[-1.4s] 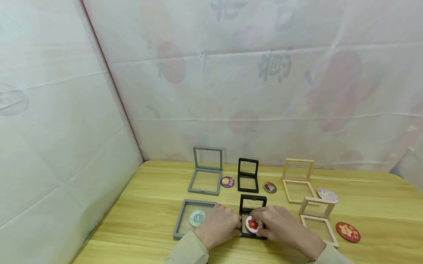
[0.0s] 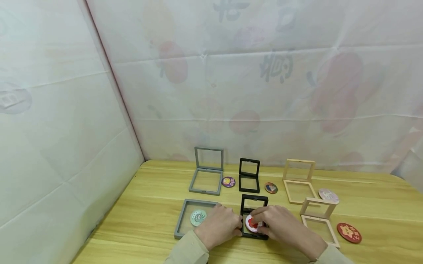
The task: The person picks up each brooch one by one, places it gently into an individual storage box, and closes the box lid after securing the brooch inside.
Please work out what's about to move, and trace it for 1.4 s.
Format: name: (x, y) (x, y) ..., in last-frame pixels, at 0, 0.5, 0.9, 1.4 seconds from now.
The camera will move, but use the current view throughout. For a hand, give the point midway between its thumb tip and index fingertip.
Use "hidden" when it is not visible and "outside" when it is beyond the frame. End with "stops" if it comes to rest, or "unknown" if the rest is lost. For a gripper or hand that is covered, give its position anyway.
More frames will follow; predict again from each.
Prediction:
left hand: (244, 238) (243, 217) (240, 207) (242, 202)
right hand: (257, 232) (272, 221) (274, 213) (274, 209)

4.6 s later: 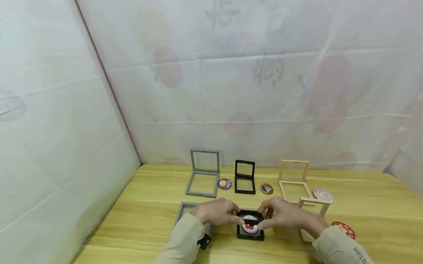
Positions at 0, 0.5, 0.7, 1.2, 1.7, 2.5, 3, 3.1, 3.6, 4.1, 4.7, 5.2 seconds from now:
left hand: (246, 222) (246, 232) (245, 235) (245, 236) (245, 237) (245, 238) (245, 237) (245, 236) (254, 222) (263, 222) (270, 225) (273, 225)
right hand: (261, 226) (259, 228) (259, 230) (259, 233) (258, 234) (259, 234) (259, 235) (259, 234) (257, 226) (269, 223) (288, 221) (305, 221)

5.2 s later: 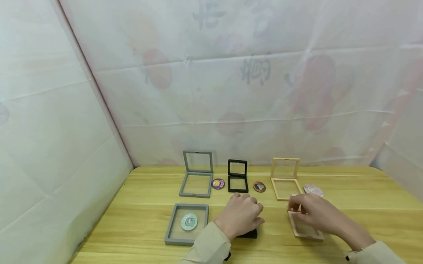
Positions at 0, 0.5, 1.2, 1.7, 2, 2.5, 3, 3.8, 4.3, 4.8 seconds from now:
red brooch with yellow star: (332, 224) (332, 224) (332, 224) (332, 223) (332, 223) (332, 222) (332, 222) (327, 220) (325, 220) (321, 221)
left hand: (266, 222) (278, 228) (294, 234) (297, 238) (297, 240) (298, 245) stops
right hand: (296, 217) (318, 221) (332, 225) (334, 225) (334, 229) (333, 229) (334, 229) (329, 227) (327, 228) (321, 230)

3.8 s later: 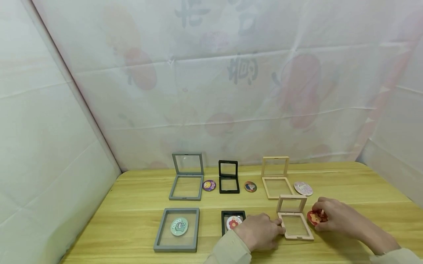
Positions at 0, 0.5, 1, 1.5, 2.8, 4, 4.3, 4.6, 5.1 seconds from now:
red brooch with yellow star: (317, 218) (315, 218) (311, 219) (305, 221) (296, 223) stops
left hand: (287, 245) (287, 245) (288, 244) (288, 244) (287, 244) (287, 243) (287, 234) (285, 224) (279, 216)
right hand: (319, 225) (317, 225) (312, 228) (308, 228) (297, 231) (297, 230) (302, 225) (306, 221) (312, 217)

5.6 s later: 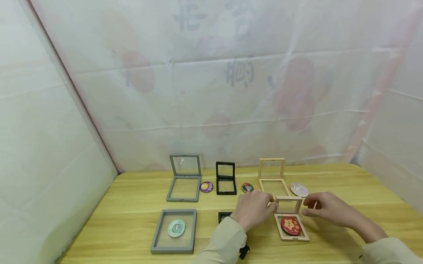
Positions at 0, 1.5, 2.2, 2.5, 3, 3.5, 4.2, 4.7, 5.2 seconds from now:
left hand: (281, 207) (280, 206) (286, 214) (287, 218) (287, 223) (288, 223) (287, 230) (286, 235) (286, 236)
right hand: (309, 213) (301, 207) (303, 214) (302, 216) (303, 219) (303, 222) (302, 227) (302, 230) (302, 230)

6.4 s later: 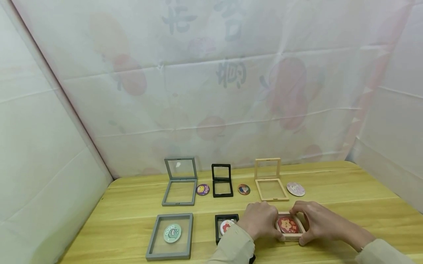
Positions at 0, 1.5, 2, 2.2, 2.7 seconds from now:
left hand: (284, 238) (286, 240) (276, 222) (268, 218) (248, 213)
right hand: (299, 233) (300, 232) (291, 215) (285, 208) (278, 203)

